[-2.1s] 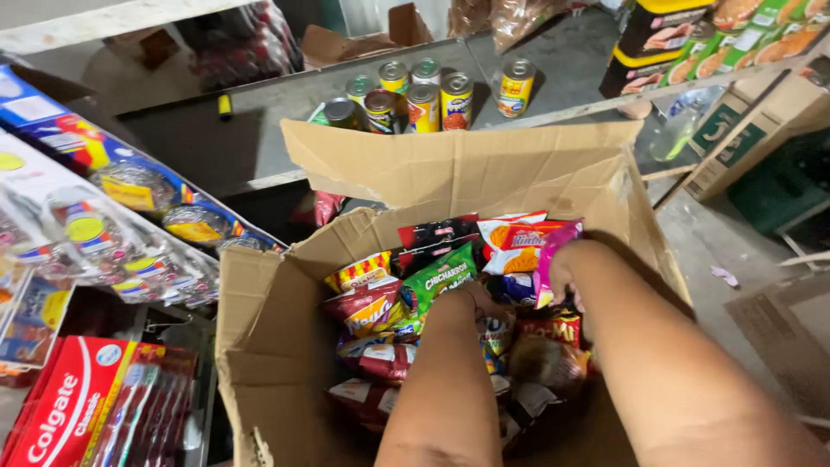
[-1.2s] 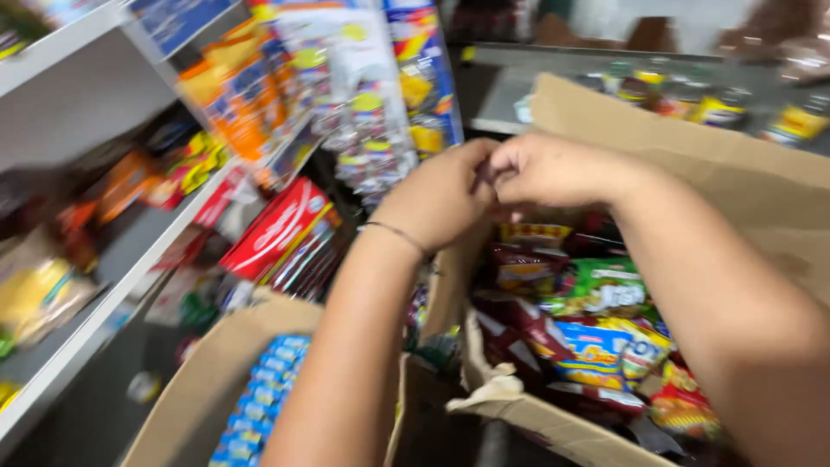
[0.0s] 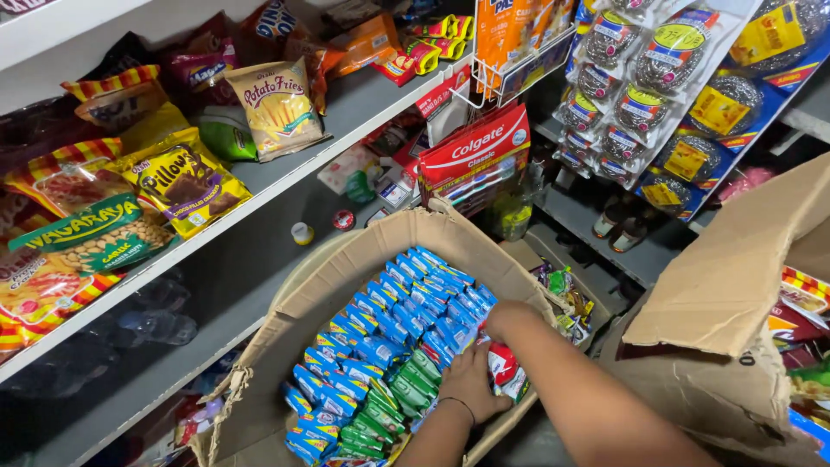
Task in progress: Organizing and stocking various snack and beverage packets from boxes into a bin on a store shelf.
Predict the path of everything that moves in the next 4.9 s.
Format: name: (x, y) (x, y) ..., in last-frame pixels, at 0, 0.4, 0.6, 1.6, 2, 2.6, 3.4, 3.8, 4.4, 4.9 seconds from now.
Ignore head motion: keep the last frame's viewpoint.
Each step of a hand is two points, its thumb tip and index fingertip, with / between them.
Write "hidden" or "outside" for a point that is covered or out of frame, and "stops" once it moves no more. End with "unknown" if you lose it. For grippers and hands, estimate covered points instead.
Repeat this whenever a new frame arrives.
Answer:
green Nagaraya and red snack packet bunch: (506, 370) (488, 349) (480, 343) (432, 246) (582, 178) outside outside (774, 336) outside outside
left hand: (510, 408)/(486, 340) (480, 374)/(469, 345) (473, 359)/(468, 340) (419, 252)/(408, 235) (525, 172)/(511, 144) outside (795, 329)/(790, 265) (756, 328)/(738, 311) (624, 228)/(638, 193) (399, 389)/(394, 362)
right hand: (503, 336)/(502, 329) (480, 307)/(495, 310) (466, 294)/(465, 310) (427, 266)/(430, 221) (548, 200)/(552, 142) outside (782, 341)/(810, 322) (781, 344)/(806, 322) (757, 216)/(726, 192) (436, 324)/(417, 306)

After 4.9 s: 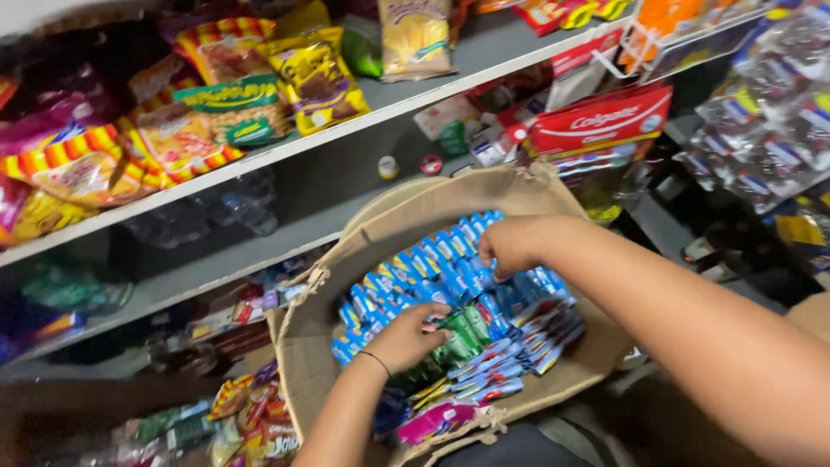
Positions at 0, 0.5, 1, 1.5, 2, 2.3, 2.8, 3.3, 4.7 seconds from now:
pink Magic cracker packet: (436, 420) (436, 420) (420, 379) (432, 373) (442, 318) (452, 306) (467, 318) outside outside
blue Nestea sachets: (392, 409) (392, 409) (392, 409) (377, 404) (397, 368) (426, 331) (448, 279) (693, 69) outside
left hand: (448, 333)/(447, 308) (430, 429)/(430, 397) (361, 365)/(359, 354) (357, 384)/(357, 373) (393, 347)/(395, 338) (428, 309)/(431, 301) (432, 269)/(404, 250) (631, 104)/(591, 62) outside
right hand: (500, 285)/(485, 263) (475, 389)/(456, 376) (434, 382)/(425, 367) (446, 376)/(436, 362) (445, 324)/(440, 308) (442, 306)/(440, 296) (450, 283)/(455, 256) (668, 100)/(680, 50) outside

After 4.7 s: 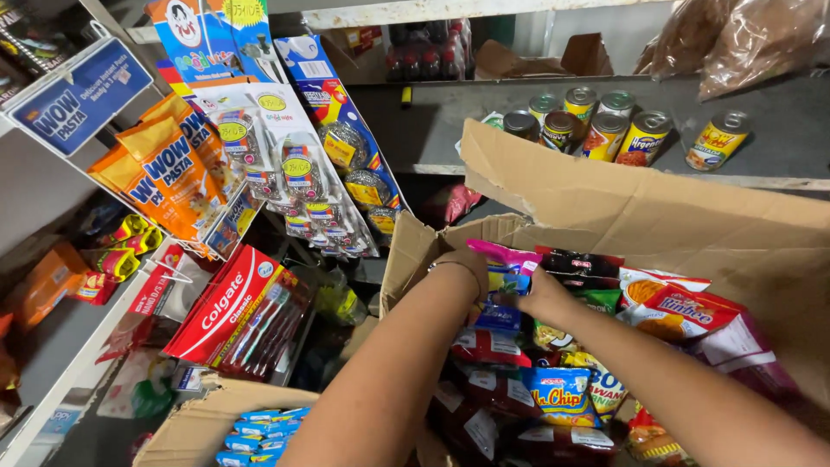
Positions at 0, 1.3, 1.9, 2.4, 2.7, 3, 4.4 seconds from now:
pink Magic cracker packet: (503, 258) (451, 302) hidden hidden hidden hidden hidden
blue Nestea sachets: (501, 298) (455, 351) hidden hidden hidden hidden hidden
left hand: (478, 291)/(473, 278) (268, 417)/(271, 372) outside outside outside outside outside
right hand: (495, 300)/(509, 267) (394, 253)/(439, 266) outside outside outside outside outside

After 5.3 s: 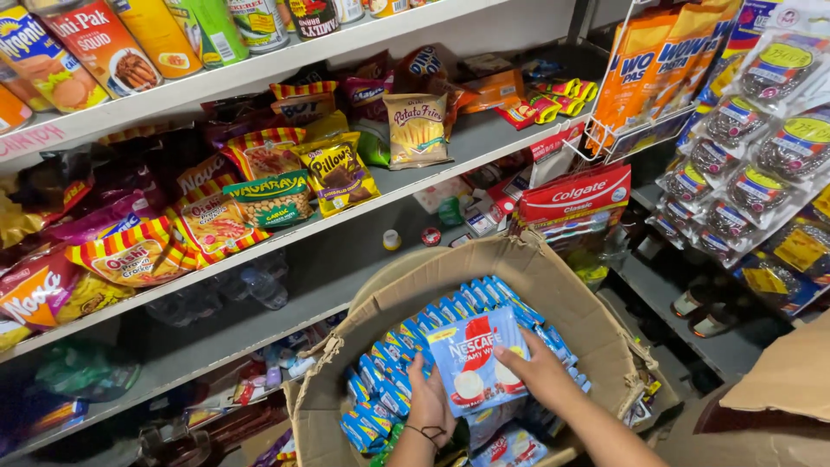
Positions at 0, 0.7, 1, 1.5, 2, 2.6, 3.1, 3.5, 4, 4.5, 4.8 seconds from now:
light blue Nescafe sachet bundle: (479, 362) (489, 325) (487, 325) (486, 375) (472, 369) (503, 313) (501, 341) (513, 345) outside outside outside
left hand: (427, 352)/(466, 343) (442, 386)/(459, 364) (454, 379)/(458, 371) (435, 356)/(473, 358) (456, 366)/(448, 343) (475, 394)/(472, 377) (430, 345)/(461, 342) (492, 358)/(490, 314) (764, 293)/(793, 222) outside outside
right hand: (497, 351)/(494, 338) (503, 336)/(515, 297) (513, 325)/(506, 298) (507, 367)/(500, 335) (491, 374)/(513, 319) (530, 319)/(523, 291) (523, 347)/(520, 315) (544, 351)/(565, 299) outside outside outside

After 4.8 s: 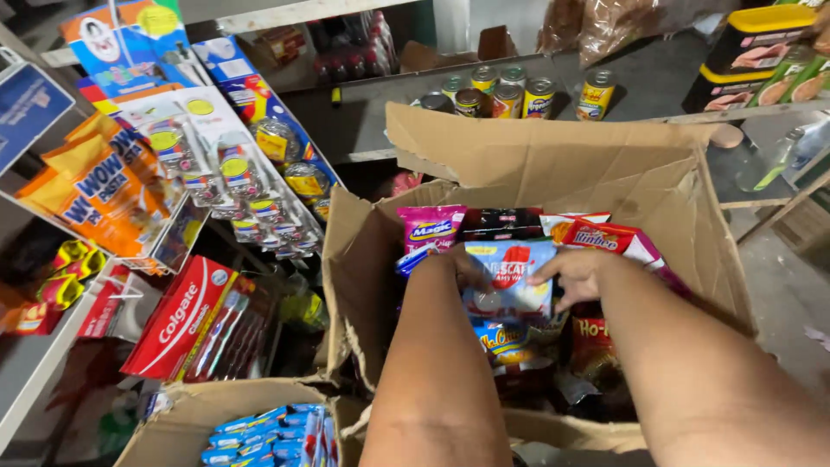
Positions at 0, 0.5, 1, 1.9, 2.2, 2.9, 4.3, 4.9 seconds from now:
light blue Nescafe sachet bundle: (508, 278) (506, 299) (505, 308) (515, 280) stops
light blue Nescafe sachet bundle: outside outside outside outside outside (322, 442) outside outside
left hand: (490, 281)/(481, 259) (478, 306)/(470, 277) (477, 311)/(463, 275) (403, 284)/(390, 223) (261, 392)/(253, 351) (317, 454)/(308, 451) outside outside
right hand: (532, 276)/(527, 265) (525, 304)/(520, 276) (528, 318)/(542, 318) (414, 242)/(418, 257) (220, 402)/(228, 396) (327, 426)/(318, 428) (185, 448)/(199, 439) outside/(210, 449)

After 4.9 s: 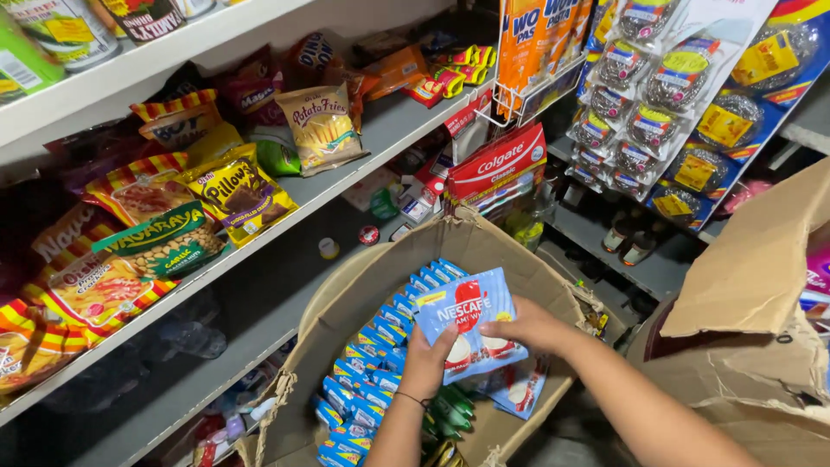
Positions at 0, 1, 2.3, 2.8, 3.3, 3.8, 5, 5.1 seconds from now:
light blue Nescafe sachet bundle: (469, 326) (479, 322) (478, 321) (486, 260) (463, 314) (488, 263) outside outside
left hand: (450, 326)/(441, 307) (445, 334)/(451, 314) (450, 330)/(449, 302) (460, 344)/(462, 333) (391, 308)/(427, 293) (453, 262)/(437, 219) outside outside
right hand: (481, 322)/(476, 303) (497, 327)/(513, 306) (496, 317)/(493, 282) (509, 261)/(499, 238) (483, 306)/(477, 283) (515, 263)/(520, 224) outside outside

